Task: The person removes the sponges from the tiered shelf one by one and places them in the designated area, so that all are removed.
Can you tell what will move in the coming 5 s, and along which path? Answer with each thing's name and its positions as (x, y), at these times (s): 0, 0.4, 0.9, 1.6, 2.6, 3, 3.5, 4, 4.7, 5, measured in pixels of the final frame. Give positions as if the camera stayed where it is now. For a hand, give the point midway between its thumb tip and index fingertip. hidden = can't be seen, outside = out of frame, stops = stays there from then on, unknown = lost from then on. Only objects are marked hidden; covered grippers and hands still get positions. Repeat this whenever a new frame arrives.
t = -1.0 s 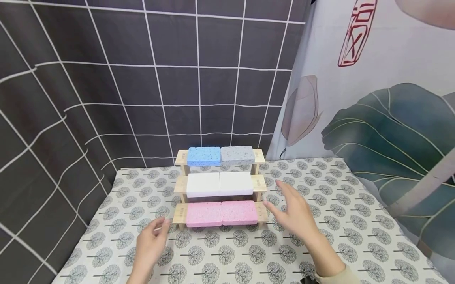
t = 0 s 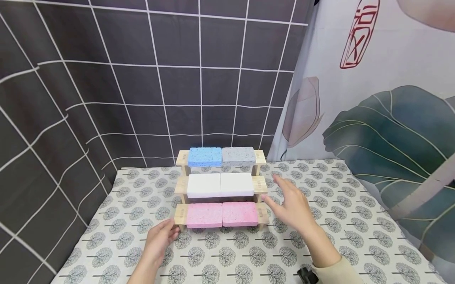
gray sponge: (239, 155) (239, 155) (239, 155) (239, 155) (239, 155) (239, 155) (239, 155) (240, 155) (254, 152) (260, 151)
right hand: (272, 185) (271, 180) (269, 172) (263, 159) (256, 152) (253, 152) (249, 153) (250, 153) (264, 150) (270, 150)

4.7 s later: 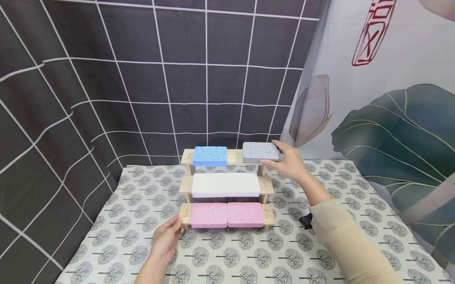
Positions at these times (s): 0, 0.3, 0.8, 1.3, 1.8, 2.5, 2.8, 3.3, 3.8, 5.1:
gray sponge: (260, 151) (267, 151) (276, 152) (285, 154) (293, 156) (294, 167) (292, 171) (288, 177) (284, 183) (284, 189)
right hand: (270, 150) (277, 150) (287, 152) (296, 153) (303, 157) (305, 168) (302, 171) (297, 177) (292, 183) (291, 166)

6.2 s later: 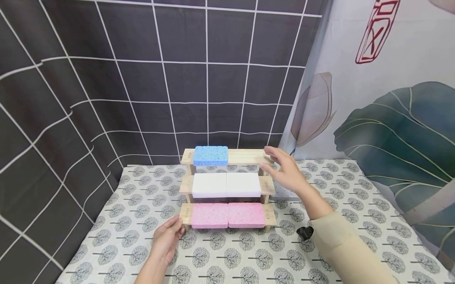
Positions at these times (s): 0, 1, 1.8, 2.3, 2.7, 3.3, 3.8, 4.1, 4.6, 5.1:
blue sponge: (210, 155) (210, 155) (210, 155) (210, 155) (212, 155) (211, 155) (216, 155) (220, 153) (225, 152) (234, 154)
right hand: (265, 157) (242, 152) (233, 153) (227, 153) (224, 154) (221, 154) (226, 154) (229, 153) (236, 153) (244, 155)

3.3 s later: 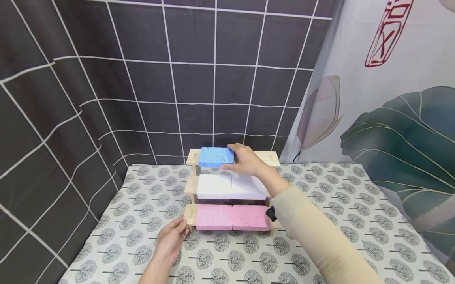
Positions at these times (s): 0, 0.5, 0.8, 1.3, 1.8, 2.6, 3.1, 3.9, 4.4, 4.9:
blue sponge: (217, 156) (221, 156) (225, 155) (231, 154) (240, 156) (253, 157) (258, 157) (265, 157) (270, 156) (279, 157)
right hand: (227, 156) (231, 156) (235, 155) (242, 155) (250, 157) (263, 158) (268, 159) (276, 158) (281, 157) (290, 158)

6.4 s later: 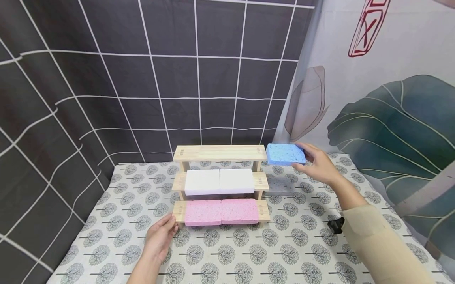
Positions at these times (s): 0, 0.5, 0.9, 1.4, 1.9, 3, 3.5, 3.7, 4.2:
blue sponge: (286, 154) (294, 157) (299, 162) (303, 167) (308, 172) (311, 181) (310, 182) (310, 182) (307, 186)
right hand: (298, 155) (305, 157) (310, 162) (315, 168) (318, 174) (320, 181) (321, 182) (321, 181) (313, 168)

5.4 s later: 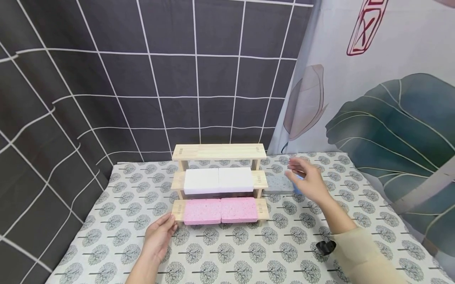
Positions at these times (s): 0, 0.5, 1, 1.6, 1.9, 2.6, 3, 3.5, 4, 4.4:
white sponge: (235, 179) (235, 179) (235, 179) (235, 179) (235, 179) (236, 179) (239, 177) (248, 180) (259, 180) (266, 181)
right hand: (291, 166) (277, 169) (265, 172) (254, 174) (251, 173) (241, 177) (243, 177) (254, 179) (264, 180) (270, 181)

